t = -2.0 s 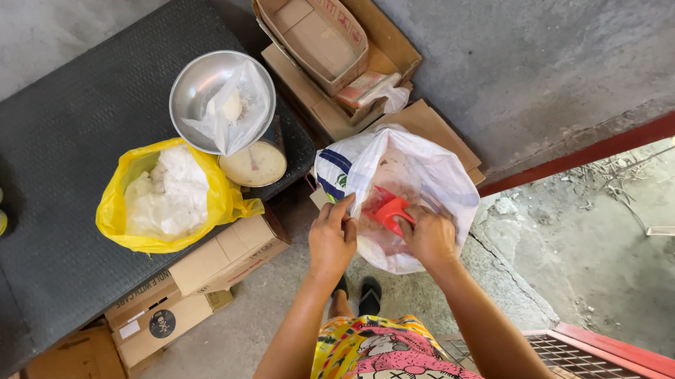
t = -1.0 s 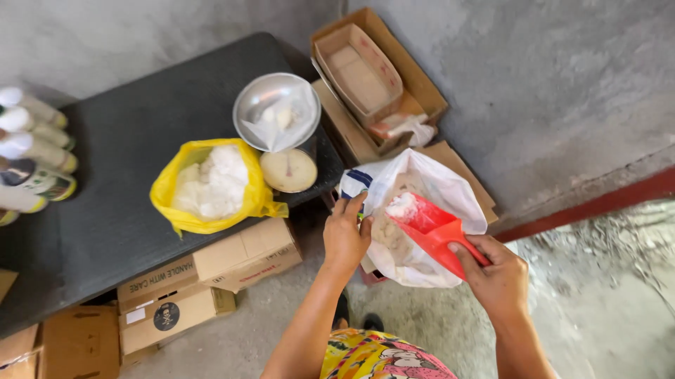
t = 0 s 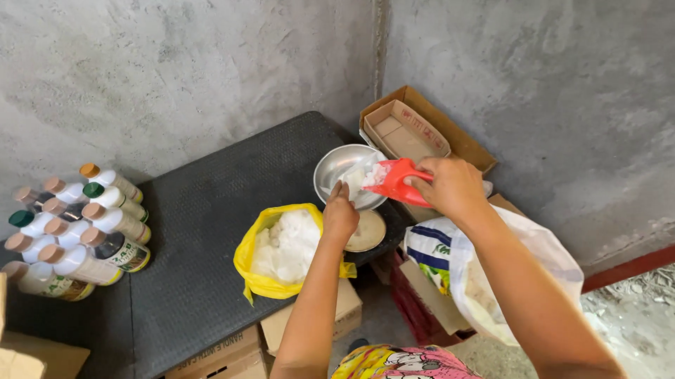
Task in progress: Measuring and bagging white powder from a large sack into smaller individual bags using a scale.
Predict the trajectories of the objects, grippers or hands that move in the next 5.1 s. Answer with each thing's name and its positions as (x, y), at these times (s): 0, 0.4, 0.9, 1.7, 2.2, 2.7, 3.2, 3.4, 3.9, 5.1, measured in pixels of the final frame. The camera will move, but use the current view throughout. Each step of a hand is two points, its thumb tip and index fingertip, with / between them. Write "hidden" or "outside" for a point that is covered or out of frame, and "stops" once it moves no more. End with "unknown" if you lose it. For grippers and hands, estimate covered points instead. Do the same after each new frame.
red plastic scoop: (399, 181) (361, 174) (382, 171) (567, 307) (508, 300) (500, 288) (533, 292) (523, 305) (521, 307) (504, 277)
left hand: (350, 204)/(346, 182) (340, 190)/(340, 174) (334, 194)/(324, 174) (476, 303)/(463, 275) (472, 298)/(459, 301) (474, 296)/(459, 304) (481, 301)/(464, 310) (480, 306)/(464, 313) (486, 312)/(467, 320) (480, 308)/(468, 317)
right hand: (408, 180)/(419, 168) (365, 176)/(372, 167) (391, 180)/(402, 175) (580, 316)/(591, 311) (514, 300)/(517, 290) (517, 288)/(516, 293) (543, 298)/(550, 296) (532, 305)/(540, 306) (533, 303)/(541, 302) (517, 289)/(524, 287)

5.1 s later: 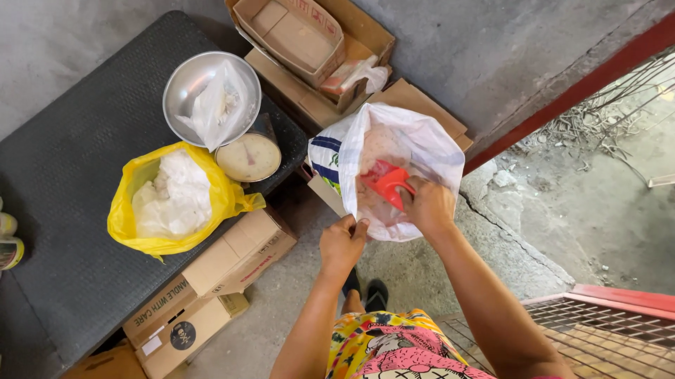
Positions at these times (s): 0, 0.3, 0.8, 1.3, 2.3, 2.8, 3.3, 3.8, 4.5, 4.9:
red plastic scoop: (387, 182) (384, 178) (386, 183) (410, 197) (209, 106) (204, 93) (330, 133) (403, 192) (379, 182) (400, 191)
left hand: (366, 220)/(358, 231) (368, 221)/(358, 233) (369, 221)/(357, 232) (355, 219)/(347, 219) (197, 127)/(193, 109) (189, 125)/(181, 107) (263, 153)/(255, 136) (346, 205)/(336, 185) (355, 209)/(345, 185) (355, 207)/(345, 182)
right hand: (399, 191)/(407, 186) (395, 187)/(402, 179) (397, 192)/(404, 184) (432, 208)/(441, 196) (217, 102)/(221, 84) (218, 97)/(228, 87) (355, 134)/(370, 120) (418, 195)/(424, 185) (389, 198)/(398, 196) (412, 203)/(420, 199)

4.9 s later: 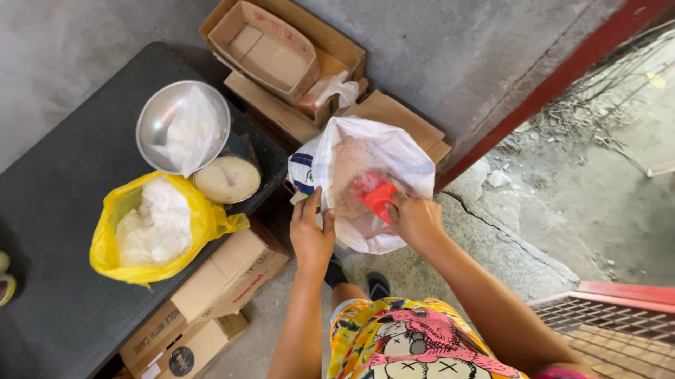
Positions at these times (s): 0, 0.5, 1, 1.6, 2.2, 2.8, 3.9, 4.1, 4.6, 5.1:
red plastic scoop: (377, 195) (382, 202) (363, 190) (352, 186) (380, 195) (296, 189) (156, 129) (184, 133) (351, 165) (385, 201)
left hand: (331, 212)/(319, 189) (337, 212)/(326, 189) (332, 213)/(321, 189) (333, 216)/(321, 191) (332, 215)/(321, 193) (223, 185)/(208, 166) (149, 158)/(133, 140) (143, 162)/(117, 140) (256, 175)/(244, 154) (332, 208)/(320, 178)
right hand: (389, 206)/(396, 201) (393, 214)/(401, 209) (374, 201)/(381, 196) (362, 196)/(370, 194) (400, 206)/(407, 196) (329, 197)/(332, 181) (170, 134)/(176, 123) (199, 134)/(205, 117) (372, 164)/(377, 159) (402, 210)/(410, 201)

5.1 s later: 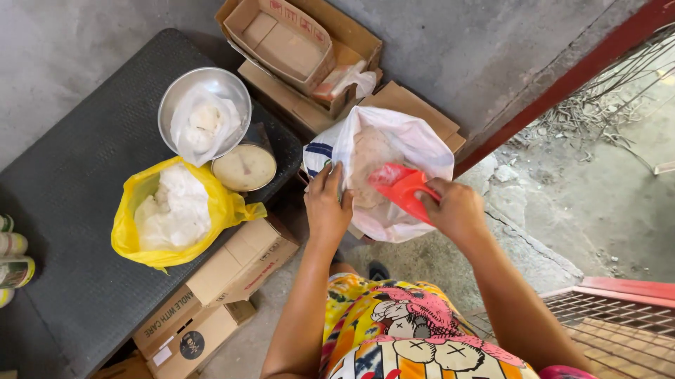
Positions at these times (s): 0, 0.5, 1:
red plastic scoop: (403, 187) (386, 161) (370, 158)
right hand: (421, 196)/(428, 186) (394, 175)/(403, 173) (379, 169)/(384, 162)

